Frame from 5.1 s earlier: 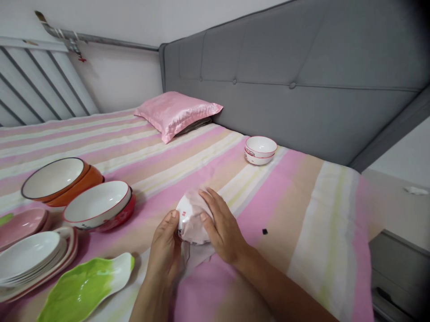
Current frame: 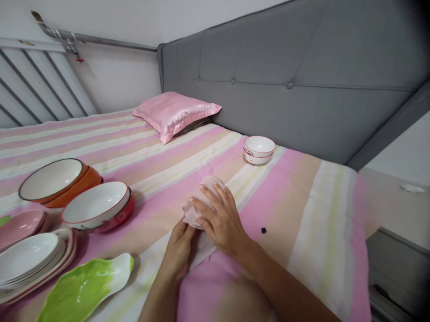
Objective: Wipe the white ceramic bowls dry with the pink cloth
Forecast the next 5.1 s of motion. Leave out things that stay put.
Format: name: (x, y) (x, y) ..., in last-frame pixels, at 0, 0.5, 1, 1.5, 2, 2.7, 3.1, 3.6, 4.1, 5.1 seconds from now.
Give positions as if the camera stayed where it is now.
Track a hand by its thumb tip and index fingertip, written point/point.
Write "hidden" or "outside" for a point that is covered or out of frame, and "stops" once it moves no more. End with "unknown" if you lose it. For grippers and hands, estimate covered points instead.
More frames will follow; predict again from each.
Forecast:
white ceramic bowl with red cartoon print: (204, 206) (210, 209) (213, 208) (204, 204) (202, 203) (200, 200) (200, 201) (201, 202) (201, 202) (193, 201)
pink cloth: (200, 220) (204, 230) (213, 237) (215, 232) (215, 232) (217, 230) (222, 222) (213, 228) (208, 223) (204, 218)
left hand: (200, 218)/(204, 208) (204, 221)/(210, 212) (202, 219)/(209, 213) (193, 213)/(198, 210) (191, 212)/(194, 211) (185, 213)/(190, 209) (186, 213)/(190, 211) (189, 212)/(193, 209) (191, 211)/(193, 208) (182, 215)/(185, 209)
right hand: (198, 217)/(190, 199) (209, 207)/(205, 188) (231, 185)/(220, 189) (222, 189)/(216, 187) (232, 193)/(228, 181) (225, 201)/(226, 191) (246, 179)/(246, 181) (217, 199)/(212, 199) (213, 207)/(214, 190) (202, 218)/(214, 184)

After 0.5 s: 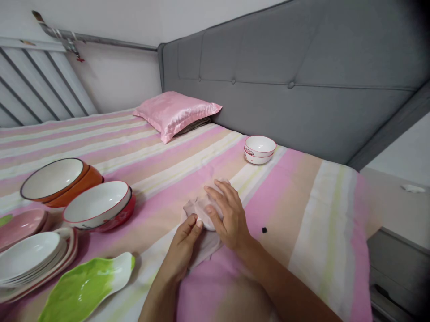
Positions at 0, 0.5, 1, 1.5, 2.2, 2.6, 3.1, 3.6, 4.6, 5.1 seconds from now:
white ceramic bowl with red cartoon print: (211, 208) (214, 208) (205, 203) (203, 202) (200, 200) (201, 201) (202, 201) (201, 201) (194, 200) (199, 200)
pink cloth: (205, 229) (214, 236) (216, 231) (216, 231) (217, 229) (223, 221) (214, 227) (209, 222) (205, 217) (208, 221)
left hand: (205, 220)/(211, 211) (203, 218)/(210, 212) (194, 212)/(199, 209) (192, 211)/(195, 210) (186, 212)/(191, 209) (187, 213)/(191, 210) (191, 211)/(194, 209) (192, 211)/(194, 207) (183, 214)/(186, 209) (189, 211)/(192, 207)
right hand: (210, 206)/(206, 188) (232, 184)/(221, 188) (223, 188)/(217, 186) (233, 192)/(229, 181) (226, 200)/(227, 191) (247, 179)/(247, 181) (218, 198)/(213, 199) (214, 206)/(215, 189) (203, 218)/(215, 183) (214, 210)/(212, 187)

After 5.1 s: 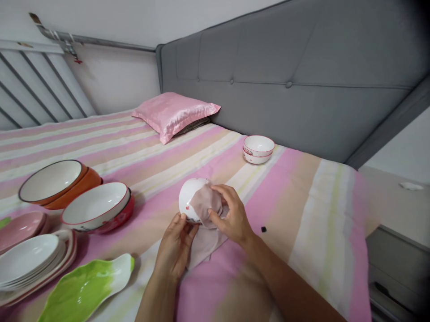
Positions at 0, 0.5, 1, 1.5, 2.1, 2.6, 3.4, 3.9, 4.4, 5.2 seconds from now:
white ceramic bowl with red cartoon print: (198, 200) (201, 201) (205, 202) (209, 203) (209, 204) (203, 202) (194, 200) (196, 201) (196, 201) (202, 202)
pink cloth: (208, 222) (209, 225) (214, 228) (218, 231) (218, 232) (216, 231) (213, 229) (213, 229) (215, 227) (217, 230)
left hand: (188, 212)/(191, 208) (192, 211)/(195, 208) (197, 212)/(202, 207) (200, 215)/(205, 206) (199, 214)/(204, 208) (191, 212)/(195, 210) (184, 212)/(187, 207) (190, 211)/(193, 207) (190, 211)/(194, 207) (192, 213)/(199, 207)

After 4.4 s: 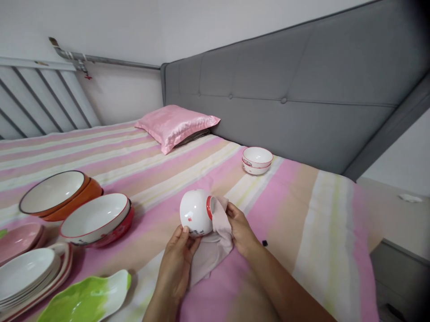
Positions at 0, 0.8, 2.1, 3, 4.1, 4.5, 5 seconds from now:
white ceramic bowl with red cartoon print: (198, 213) (203, 215) (201, 213) (207, 218) (211, 231) (212, 226) (208, 230)
pink cloth: (216, 241) (218, 244) (207, 235) (219, 242) (210, 259) (220, 256) (204, 260)
left hand: (191, 224)/(195, 220) (193, 226)/(200, 220) (193, 224)/(198, 220) (192, 225)/(197, 222) (203, 229)/(207, 232) (199, 229)/(206, 234) (198, 228)/(203, 230)
right hand: (214, 215)/(216, 201) (217, 214)/(221, 201) (201, 226)/(216, 196) (239, 193)/(226, 190) (214, 218)/(200, 208) (230, 199)/(215, 195) (204, 231)/(192, 216)

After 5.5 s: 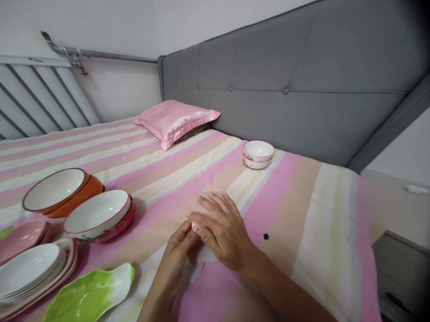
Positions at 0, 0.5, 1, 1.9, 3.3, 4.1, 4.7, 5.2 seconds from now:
white ceramic bowl with red cartoon print: (207, 222) (220, 215) (217, 219) (207, 225) (213, 220) (204, 227) (204, 228) (211, 221)
pink cloth: (203, 250) (217, 245) (216, 248) (210, 254) (213, 251) (206, 256) (205, 257) (225, 251)
left hand: (203, 225)/(206, 221) (211, 233)/(213, 222) (205, 226)/(208, 232) (195, 221)/(197, 227) (198, 222)/(206, 220) (200, 227)/(204, 226) (199, 227)/(203, 229) (201, 225)/(209, 223)
right hand: (200, 227)/(190, 215) (231, 198)/(214, 189) (228, 203)/(211, 191) (214, 211)/(198, 199) (226, 201)/(210, 190) (209, 229)/(195, 208) (213, 224)/(197, 207) (232, 198)/(214, 190)

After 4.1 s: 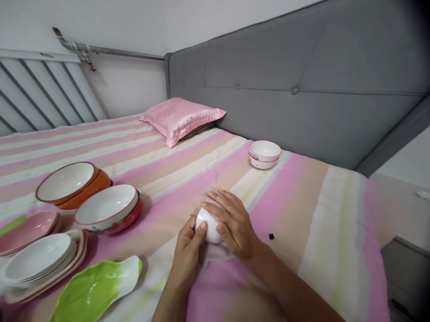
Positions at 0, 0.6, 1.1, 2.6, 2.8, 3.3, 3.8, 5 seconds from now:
white ceramic bowl with red cartoon print: (212, 223) (212, 224) (218, 218) (224, 240) (225, 232) (232, 212) (227, 206) (232, 210)
pink cloth: (214, 250) (214, 252) (231, 247) (246, 267) (248, 257) (235, 242) (235, 238) (216, 243)
left hand: (207, 223)/(211, 222) (207, 223)/(210, 225) (209, 221)/(215, 219) (199, 220)/(209, 237) (204, 215)/(215, 233) (218, 211)/(205, 208) (239, 212)/(205, 205) (246, 221)/(210, 203)
right hand: (217, 225)/(204, 204) (221, 220)/(205, 202) (239, 196)/(221, 187) (222, 250)/(194, 226) (232, 224)/(209, 212) (253, 179)/(242, 197) (246, 186)/(235, 189) (241, 198)/(243, 207)

